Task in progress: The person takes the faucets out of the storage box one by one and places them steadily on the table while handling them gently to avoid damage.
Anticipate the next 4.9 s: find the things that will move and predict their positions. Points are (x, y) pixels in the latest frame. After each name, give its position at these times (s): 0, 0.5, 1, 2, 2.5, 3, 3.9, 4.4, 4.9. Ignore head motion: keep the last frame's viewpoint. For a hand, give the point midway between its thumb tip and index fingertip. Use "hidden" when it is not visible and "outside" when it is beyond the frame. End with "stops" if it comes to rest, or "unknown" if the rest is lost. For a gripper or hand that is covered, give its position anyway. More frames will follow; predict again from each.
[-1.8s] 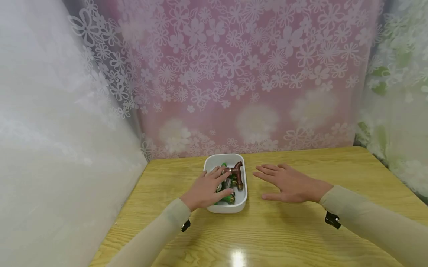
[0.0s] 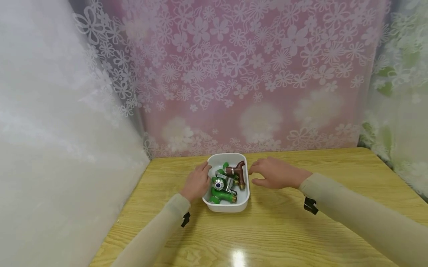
brown faucet: (239, 171) (239, 171) (238, 173) (237, 175) (236, 176) (236, 175) (242, 165) (257, 169) (264, 173)
right hand: (254, 178) (242, 170) (235, 169) (234, 172) (234, 172) (233, 171) (237, 162) (251, 166) (258, 171)

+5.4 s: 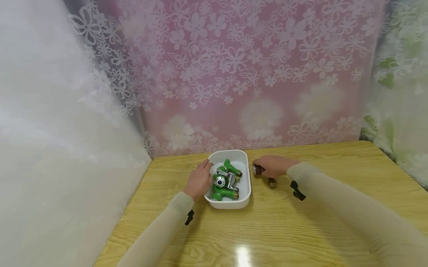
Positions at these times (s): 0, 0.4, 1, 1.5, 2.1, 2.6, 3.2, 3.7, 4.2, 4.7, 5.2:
right hand: (261, 171) (260, 171) (256, 170) (257, 171) (256, 171) (256, 168) (251, 166) (237, 170) (231, 175) (232, 179) (234, 180)

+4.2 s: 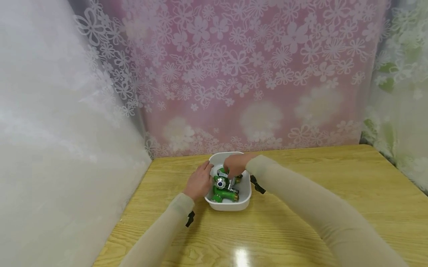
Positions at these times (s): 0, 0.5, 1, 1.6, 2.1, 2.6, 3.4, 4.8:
chrome faucet: (231, 182) (231, 183) (233, 185) (236, 181) (249, 170) (269, 167) (288, 168) (289, 172)
right hand: (232, 176) (233, 180) (234, 182) (235, 176) (250, 167) (272, 164) (289, 164) (281, 167)

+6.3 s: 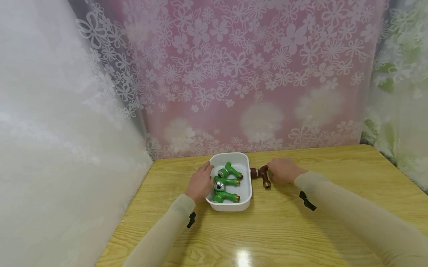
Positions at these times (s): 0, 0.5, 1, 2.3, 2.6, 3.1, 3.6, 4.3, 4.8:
right hand: (278, 175) (279, 175) (283, 176) (278, 176) (278, 176) (277, 172) (262, 166) (240, 164) (232, 165)

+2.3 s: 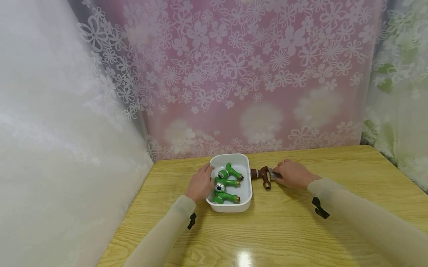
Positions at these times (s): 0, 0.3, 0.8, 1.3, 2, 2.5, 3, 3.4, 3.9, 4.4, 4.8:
right hand: (278, 177) (278, 177) (277, 173) (262, 167) (240, 165) (232, 166) (227, 169) (227, 171) (228, 171) stops

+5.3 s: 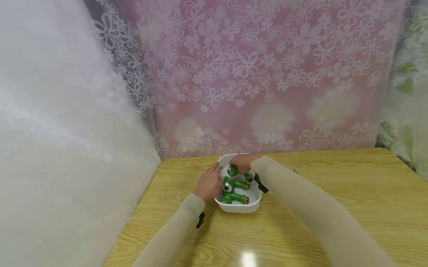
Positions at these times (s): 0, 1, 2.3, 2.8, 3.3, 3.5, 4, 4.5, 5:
green faucet: (239, 172) (251, 170) (295, 169) (308, 172) (313, 175) (314, 175) (314, 177) (311, 175) (310, 174)
right hand: (239, 171) (248, 170) (291, 168) (303, 171) (310, 171) (312, 171) (312, 172) (310, 171) (307, 170)

